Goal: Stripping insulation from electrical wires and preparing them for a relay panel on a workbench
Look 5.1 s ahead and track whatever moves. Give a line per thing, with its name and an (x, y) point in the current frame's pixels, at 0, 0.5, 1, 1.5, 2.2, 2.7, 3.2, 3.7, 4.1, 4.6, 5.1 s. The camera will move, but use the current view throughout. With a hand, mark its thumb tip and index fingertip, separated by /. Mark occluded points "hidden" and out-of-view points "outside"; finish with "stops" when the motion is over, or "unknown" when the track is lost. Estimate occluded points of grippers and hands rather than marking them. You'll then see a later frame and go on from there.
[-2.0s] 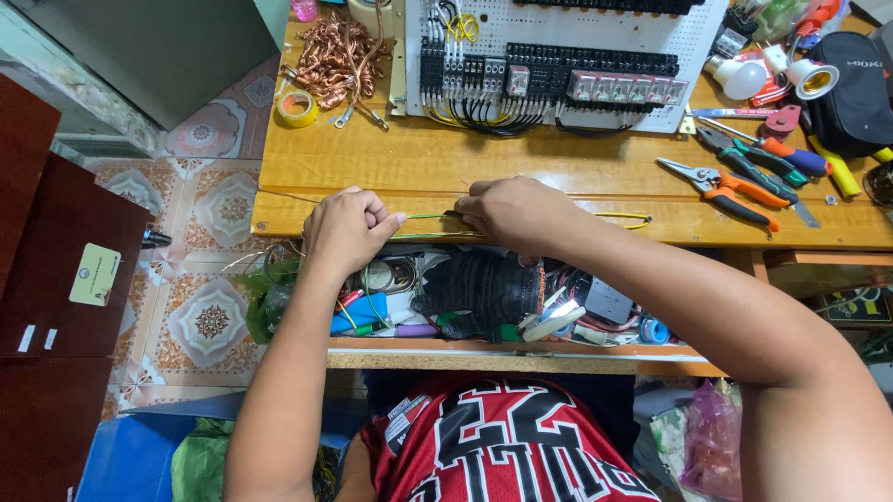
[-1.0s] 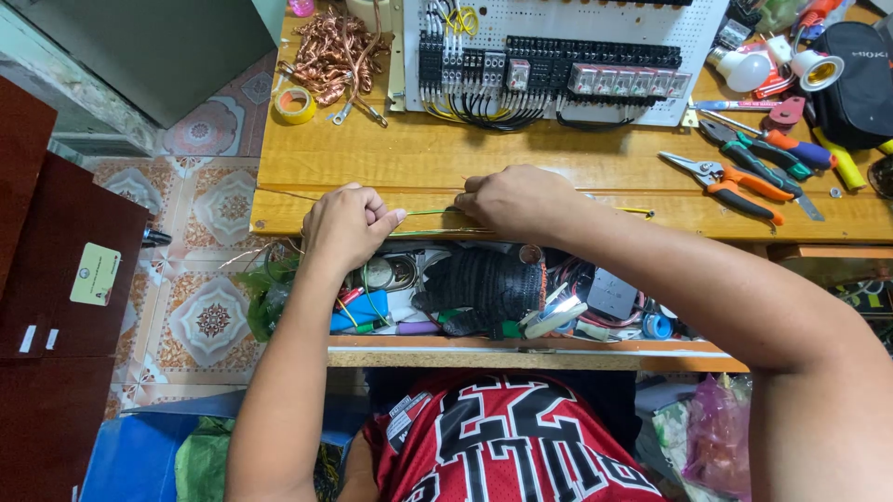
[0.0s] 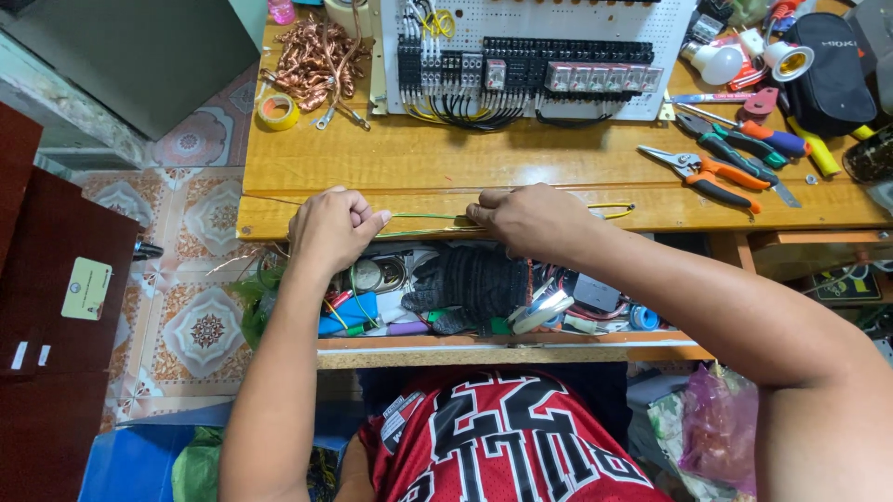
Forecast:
yellow-green electrical wire: (426, 216) (431, 215) (434, 217) (442, 217) (445, 216) (444, 216) (462, 211) (477, 218) (506, 221) (535, 227) (544, 224)
white utility knife: (488, 215) (496, 216) (506, 215) (517, 212) (520, 208) (526, 207) (555, 183) (566, 168) stops
left hand: (379, 219)/(365, 230) (380, 219)/(366, 230) (381, 219)/(366, 230) (378, 218)/(363, 230) (378, 218)/(364, 230) (378, 218)/(364, 230) (383, 220)/(364, 232) (399, 255)/(389, 257) (404, 264)/(411, 271) (457, 324)/(453, 331) (481, 330)/(468, 339)
right hand: (516, 247)/(487, 219) (514, 252)/(487, 216) (508, 224)/(489, 213) (518, 217)/(506, 214) (515, 217)/(504, 212) (526, 220)/(513, 211) (532, 191)/(524, 181) (528, 169)/(518, 147) (443, 258)/(450, 265) (436, 274)/(467, 283) (436, 265)/(448, 294)

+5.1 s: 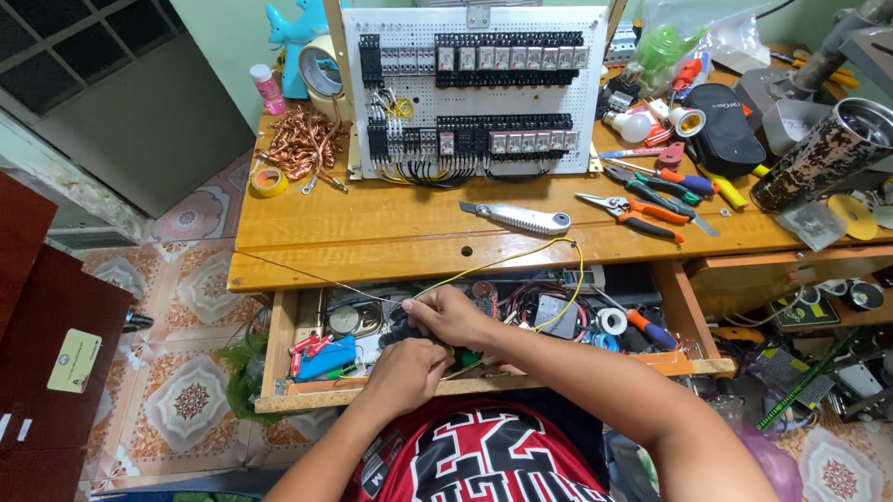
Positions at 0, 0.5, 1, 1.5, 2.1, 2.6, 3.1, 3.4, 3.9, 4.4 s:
yellow-green electrical wire: (495, 262) (498, 264) (489, 267) (517, 252) (513, 260) (511, 258) (514, 258) (516, 257) (519, 253) (532, 238)
left hand: (448, 361)/(437, 371) (428, 347)/(432, 353) (407, 314)/(421, 309) (416, 306)/(417, 305) (423, 312)/(424, 315) (434, 314)/(436, 318) (443, 319)/(444, 320) (450, 319)/(448, 321) (457, 324)/(455, 325) (485, 346)/(485, 348)
right hand: (403, 302)/(415, 329) (420, 313)/(429, 324) (424, 317)/(433, 327) (430, 295)/(432, 284) (423, 294)/(431, 291) (418, 295)/(428, 292) (421, 297)/(428, 293) (423, 297)/(429, 295) (423, 298)/(432, 294) (447, 292)/(453, 291)

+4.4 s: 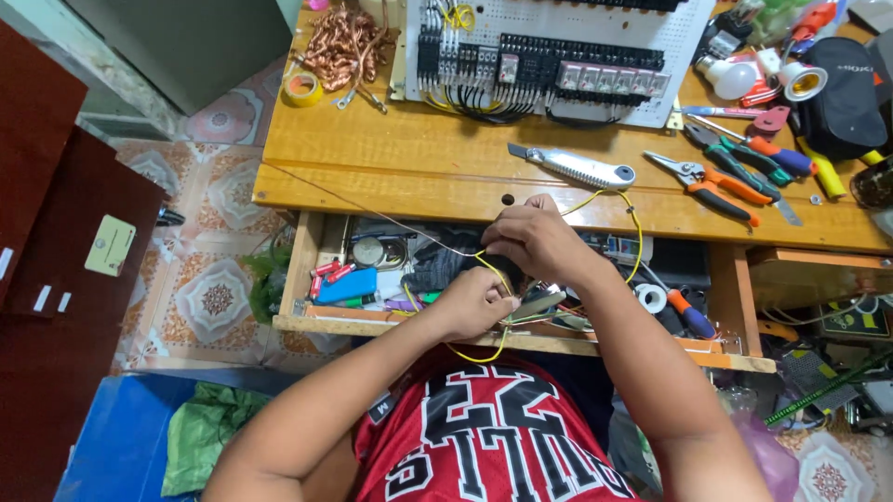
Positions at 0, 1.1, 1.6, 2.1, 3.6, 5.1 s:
yellow-green electrical wire: (589, 199) (592, 199) (598, 199) (612, 212) (505, 237) (576, 249)
left hand: (511, 305)/(511, 307) (574, 320)/(572, 323) (579, 322)/(573, 321) (448, 263)/(446, 247) (460, 240)/(463, 241) (501, 289)/(509, 253)
right hand: (484, 245)/(490, 245) (495, 258)/(500, 257) (498, 254)/(497, 251) (510, 222)/(512, 216) (519, 264)/(524, 255) (492, 278)/(491, 278)

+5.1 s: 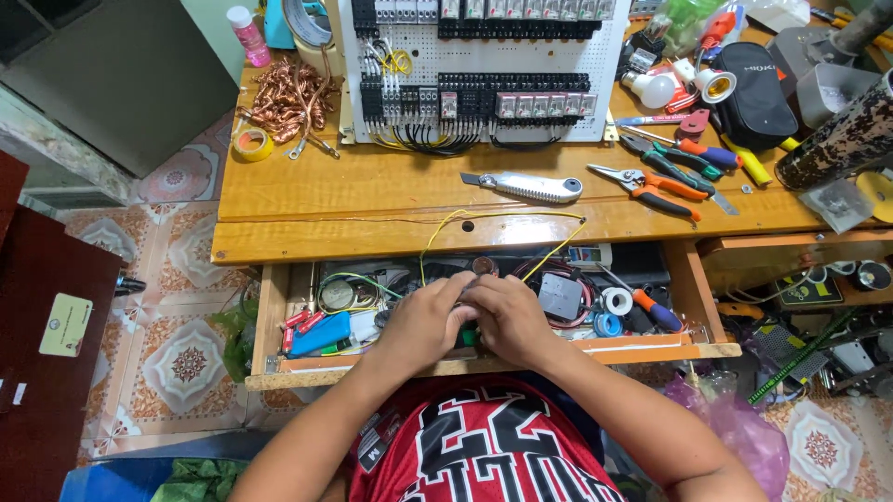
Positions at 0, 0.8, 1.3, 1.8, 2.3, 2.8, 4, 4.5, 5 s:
yellow-green electrical wire: (537, 265) (462, 214) (481, 214) (481, 216) (484, 218) (483, 216) (465, 215) stops
white utility knife: (527, 185) (513, 183) (514, 189) (510, 188) (508, 188) (508, 186) (502, 210) stops
left hand: (472, 313)/(474, 277) (448, 240)/(435, 218) (445, 240)/(458, 219) (418, 240)/(457, 220) (421, 241)/(454, 226) (414, 241)/(457, 228) (412, 238)/(454, 222) stops
right hand: (462, 305)/(460, 304) (500, 197)/(502, 167) (497, 199)/(498, 174) (499, 200)/(499, 175) (496, 200)/(499, 176) (501, 195)/(502, 173) (493, 221)/(478, 215) stops

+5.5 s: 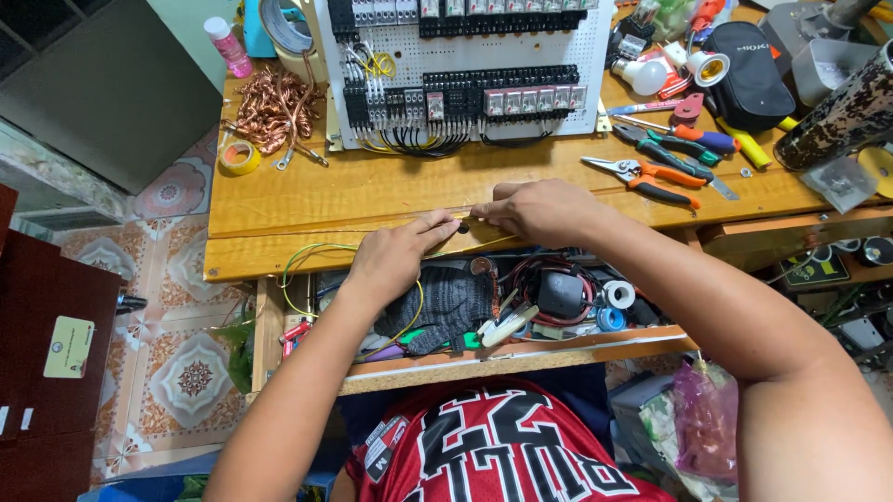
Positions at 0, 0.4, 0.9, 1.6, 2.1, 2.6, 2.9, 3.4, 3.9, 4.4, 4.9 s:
yellow-green electrical wire: (462, 215) (462, 215) (464, 217) (468, 215) (473, 216) (479, 214) (482, 215) stops
white utility knife: (502, 209) (503, 208) (504, 209) (513, 209) (520, 209) (529, 206) (536, 204) (538, 203) (545, 201) (557, 201) (550, 202)
right hand: (494, 223)/(479, 218) (497, 222)/(482, 217) (497, 221)/(477, 216) (506, 220)/(489, 217) (514, 217)/(496, 215) (522, 212)/(505, 213) (529, 211)/(510, 211) (532, 211)/(515, 210) (536, 211)/(519, 208) (549, 212)/(527, 206) (541, 211)/(518, 206)

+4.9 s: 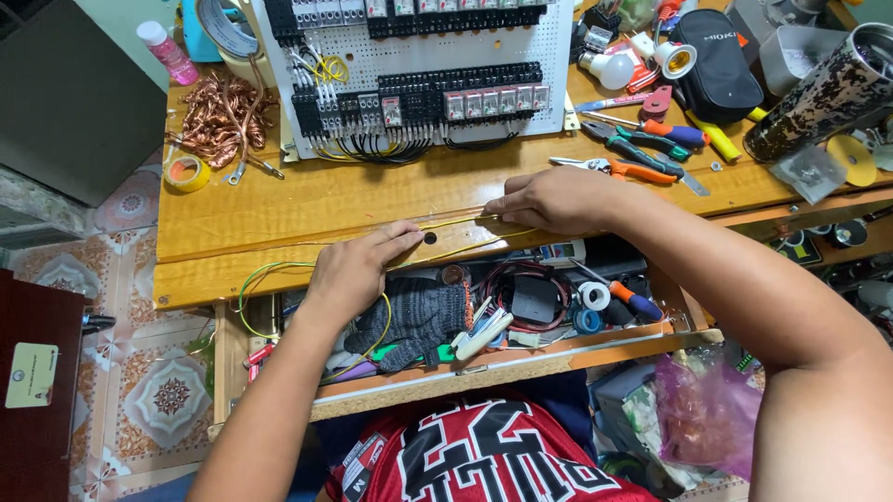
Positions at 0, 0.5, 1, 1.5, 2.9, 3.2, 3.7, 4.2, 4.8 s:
yellow-green electrical wire: (452, 222) (449, 223) (450, 223) (454, 222) (451, 225) (445, 231) (437, 233) (461, 229) (463, 218)
left hand: (374, 254)/(418, 242) (373, 252)/(415, 242) (371, 249)/(413, 241) (374, 248)/(414, 241) (373, 246)/(399, 239) (377, 271)/(404, 245) (440, 298)/(440, 301) (470, 254)/(449, 261) (440, 227)/(424, 213)
right hand: (507, 217)/(483, 212) (508, 218)/(486, 214) (510, 221)/(493, 220) (510, 220)/(494, 218) (511, 210)/(493, 201) (508, 222)/(494, 184) (503, 229)/(496, 194) (503, 225)/(497, 191) (507, 225)/(502, 188)

